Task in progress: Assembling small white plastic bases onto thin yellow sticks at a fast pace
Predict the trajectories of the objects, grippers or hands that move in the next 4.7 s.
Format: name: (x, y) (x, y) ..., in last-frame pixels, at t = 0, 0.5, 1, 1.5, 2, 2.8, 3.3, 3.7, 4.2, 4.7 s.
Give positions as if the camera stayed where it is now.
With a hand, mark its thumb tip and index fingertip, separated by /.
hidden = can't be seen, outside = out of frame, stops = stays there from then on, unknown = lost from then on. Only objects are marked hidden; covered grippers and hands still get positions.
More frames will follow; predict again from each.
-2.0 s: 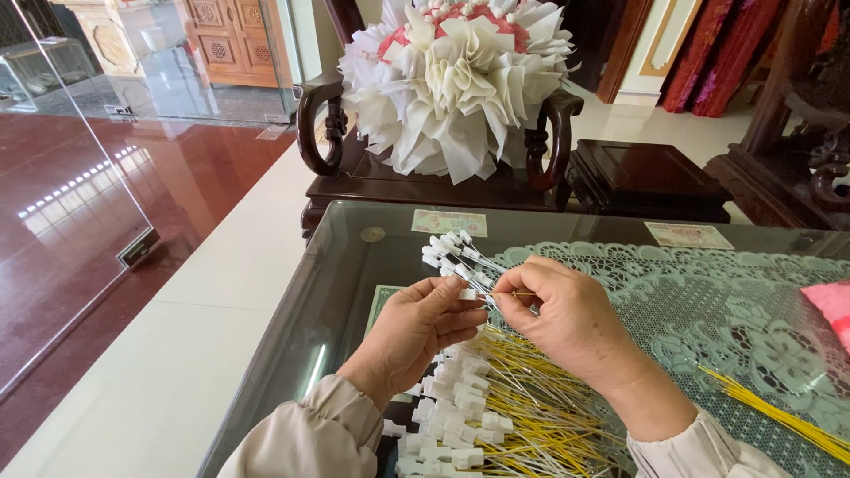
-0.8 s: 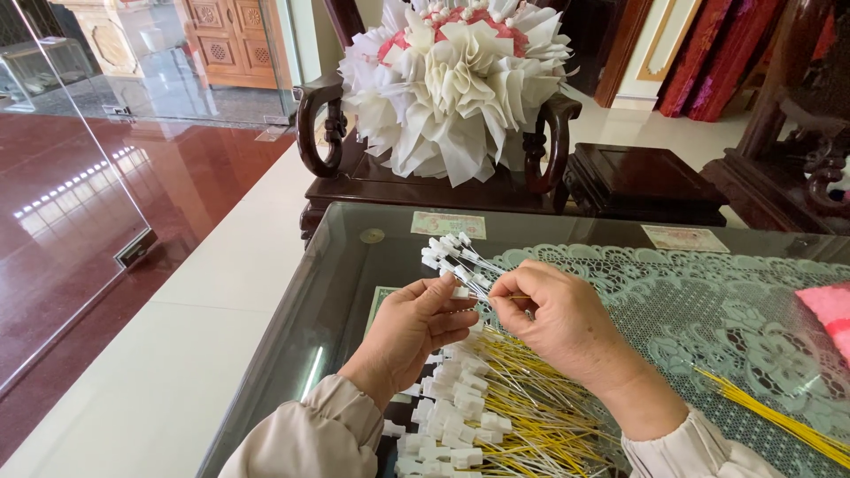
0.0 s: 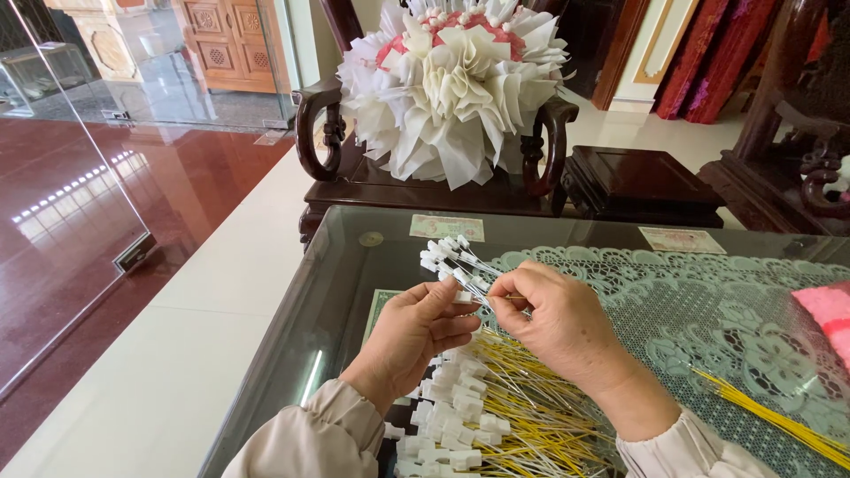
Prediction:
bundle of yellow sticks: (772, 416) (772, 416) (746, 396) (734, 393) (769, 344) (498, 279) outside outside (653, 276) (551, 321)
white plastic base with wire: (462, 297) (473, 303) (478, 332) (470, 328) hidden hidden hidden hidden hidden hidden
white plastic base with wire: hidden hidden hidden hidden hidden hidden hidden hidden (507, 269) (494, 313)
left hand: (452, 280)/(459, 297) (465, 291)/(466, 302) (479, 316)/(482, 335) (450, 292)/(453, 306) (386, 248)/(397, 249) (400, 196)/(473, 214) (479, 259)/(484, 254) (476, 286)/(474, 285) (503, 276)/(512, 269) (505, 310)/(509, 320)
right hand: (499, 299)/(498, 303) (494, 304)/(494, 307) (736, 400)/(755, 374) (733, 399)/(750, 423) (775, 361)/(786, 374) (503, 294)/(503, 314) (707, 248)/(684, 259) (700, 263)/(678, 273) (597, 283)/(584, 292) (523, 316)/(537, 338)

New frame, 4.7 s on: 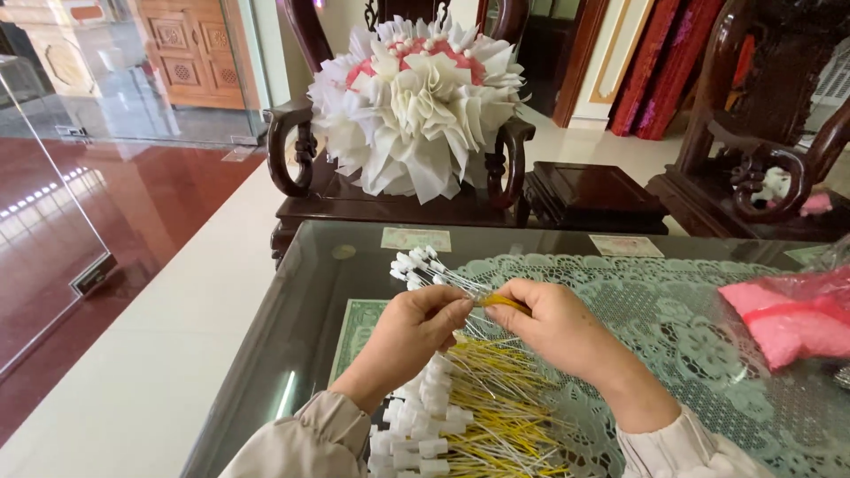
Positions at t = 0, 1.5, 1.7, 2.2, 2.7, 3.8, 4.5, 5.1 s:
bundle of yellow sticks: (502, 303) (497, 302) (496, 303) (495, 304) (492, 309) (495, 308) (485, 315) (574, 235)
white plastic base with wire: (461, 308) (451, 313) (452, 314) (452, 314) (455, 318) (454, 319) (457, 323) (438, 348)
left hand: (470, 305)/(474, 314) (441, 310)/(448, 293) (441, 310)/(449, 295) (442, 311)/(448, 296) (445, 313)/(451, 298) (443, 313)/(448, 300) (447, 316)/(451, 308) (442, 347)/(451, 332)
right hand: (487, 310)/(499, 328) (483, 310)/(491, 316) (483, 310)/(489, 316) (481, 312)/(492, 322) (482, 317)/(491, 322) (484, 317)/(494, 321) (479, 323)/(485, 324) (560, 244)/(539, 254)

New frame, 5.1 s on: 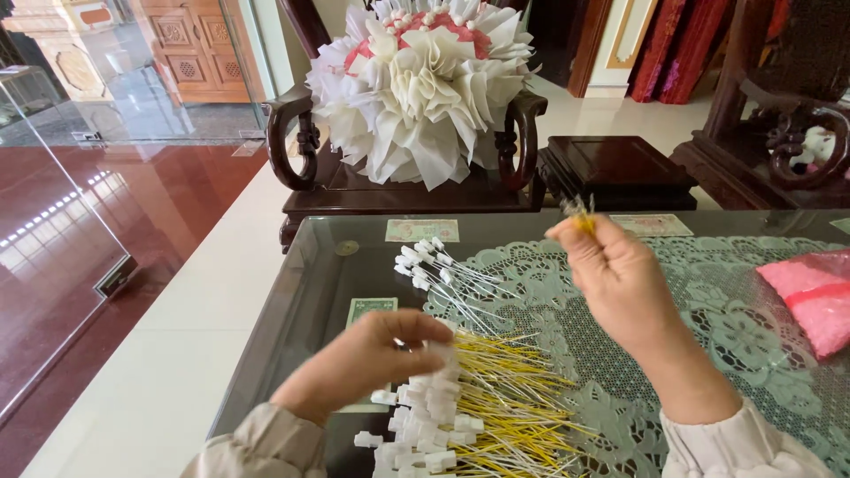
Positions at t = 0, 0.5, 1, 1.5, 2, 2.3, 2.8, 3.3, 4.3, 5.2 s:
bundle of yellow sticks: (584, 224) (562, 230) (544, 255) (512, 282) (490, 302) (481, 300) (484, 308) (486, 304) (491, 313) (508, 296)
white plastic base with wire: (440, 352) (440, 332) hidden hidden hidden hidden hidden hidden hidden hidden
white plastic base with wire: hidden hidden (448, 280) (460, 291) (447, 310) (446, 308) (449, 314) (448, 328) (451, 329) (438, 309)
left hand: (442, 353)/(452, 335) (436, 274)/(446, 266) (452, 288)/(456, 281) (470, 291)/(474, 285) (454, 305)/(457, 313) (449, 298)/(452, 308) (452, 306)/(457, 311) (448, 306)/(449, 320) (454, 310)/(453, 325) (426, 298)/(438, 294)
right hand: (568, 235)/(546, 247) (566, 235)/(551, 264) (544, 251)/(533, 276) (497, 288)/(508, 310) (474, 310)/(478, 324) (471, 309)/(467, 321) (466, 316)/(467, 332) (471, 311)/(467, 325) (467, 318)/(473, 325) (482, 308)/(492, 326)

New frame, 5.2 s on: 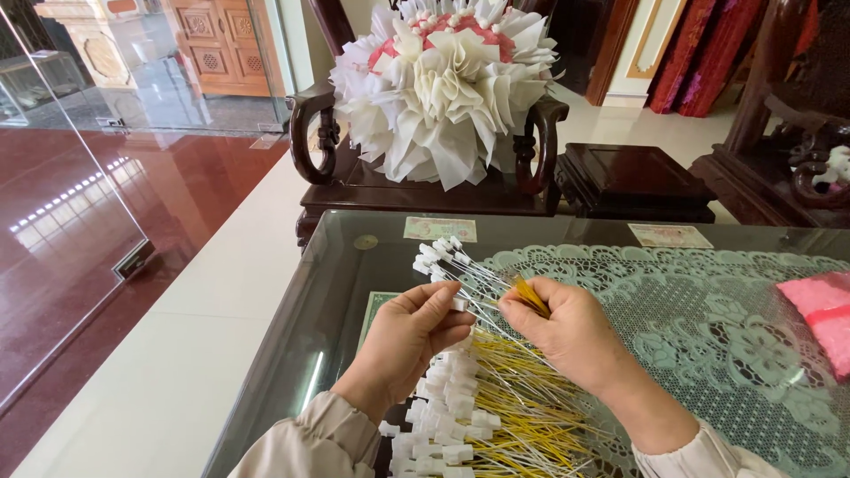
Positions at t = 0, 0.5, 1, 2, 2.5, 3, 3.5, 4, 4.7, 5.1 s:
bundle of yellow sticks: (530, 295) (525, 300) (518, 305) (552, 268) (627, 218) (578, 250) (524, 293) (503, 303) (516, 299) (522, 299)
white plastic base with wire: (458, 304) (466, 308) (467, 309) (466, 330) (458, 328) hidden hidden hidden hidden hidden
white plastic base with wire: hidden hidden hidden hidden hidden (441, 287) (461, 294) (462, 309) (467, 312) (461, 307)
left hand: (448, 292)/(459, 289) (455, 292)/(457, 302) (455, 294)/(459, 305) (475, 315)/(474, 323) (425, 268)/(438, 264) (445, 294)/(446, 292) (468, 295)/(469, 285) (466, 297)/(471, 305) (462, 296)/(466, 308) (451, 293)/(463, 298)
right hand: (504, 305)/(512, 323) (505, 309)/(522, 329) (502, 311)/(516, 322) (536, 275)/(522, 288) (621, 227)/(602, 241) (566, 266)/(559, 281) (512, 303)/(510, 319) (492, 313)/(493, 329) (496, 311)/(510, 331) (504, 310)/(508, 324)

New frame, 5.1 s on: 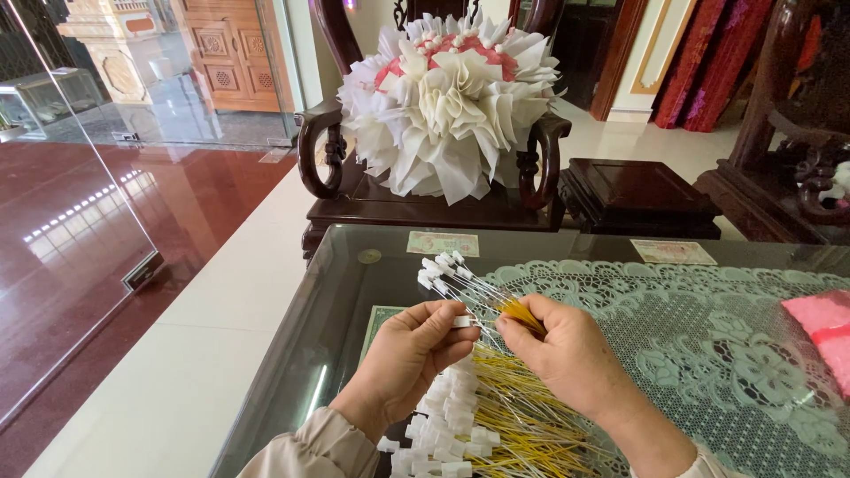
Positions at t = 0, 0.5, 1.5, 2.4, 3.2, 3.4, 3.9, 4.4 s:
bundle of yellow sticks: (521, 313) (515, 318) (506, 326) (572, 231) (543, 255) (534, 271) (504, 296) (492, 306)
white plastic base with wire: (461, 321) (464, 324) (473, 334) (459, 352) hidden hidden hidden hidden
white plastic base with wire: hidden hidden hidden (435, 285) (461, 306) (451, 293) (449, 311) (449, 322)
left hand: (450, 307)/(463, 311) (455, 310)/(464, 315) (465, 321)/(467, 325) (438, 291)/(440, 282) (464, 312)/(455, 303) (457, 296)/(465, 288) (460, 312)/(463, 307) (451, 308)/(454, 319)
right hand: (502, 324)/(507, 338) (498, 328)/(514, 348) (493, 336)/(501, 351) (566, 241)/(551, 260) (539, 270)/(526, 282) (520, 280)/(514, 285) (484, 305)/(482, 312) (471, 315)/(478, 332)

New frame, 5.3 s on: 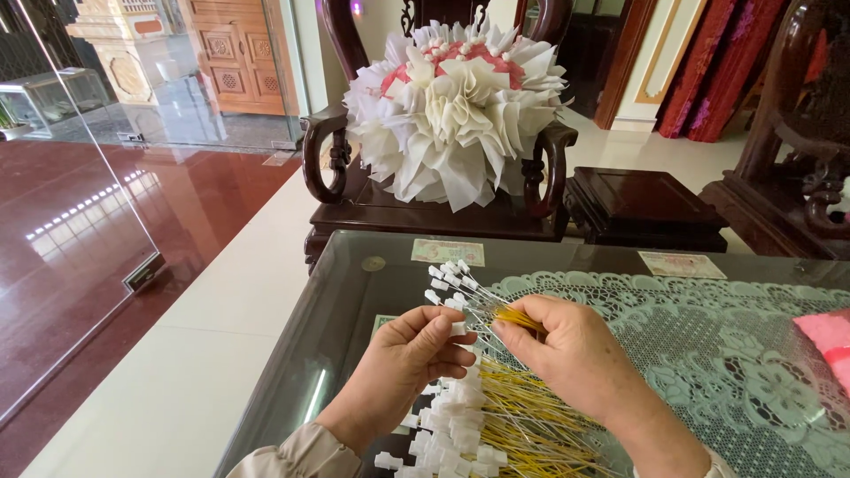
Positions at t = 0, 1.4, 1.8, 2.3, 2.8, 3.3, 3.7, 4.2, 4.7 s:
bundle of yellow sticks: (515, 317) (500, 330) (660, 217) (597, 243) (552, 276) (546, 290) (511, 315) (508, 326) (520, 327)
white plastic base with wire: (458, 328) (468, 335) (475, 350) hidden hidden hidden hidden hidden hidden
white plastic base with wire: hidden hidden hidden (453, 304) (454, 306) (461, 302) (467, 332) (457, 341) (460, 333)
left hand: (445, 318)/(463, 323) (461, 327)/(469, 338) (450, 341)/(458, 332) (462, 312)/(456, 298) (462, 309)/(458, 299) (465, 308)/(464, 304) (474, 328)/(479, 330) (462, 334)/(469, 334) (457, 335)/(463, 329)
right hand: (497, 327)/(513, 351) (484, 336)/(492, 354) (652, 227)/(618, 247) (597, 259)/(577, 272) (546, 289)/(531, 296) (533, 297)/(534, 317) (497, 325)/(503, 346) (487, 336)/(494, 353) (500, 333)/(513, 358)

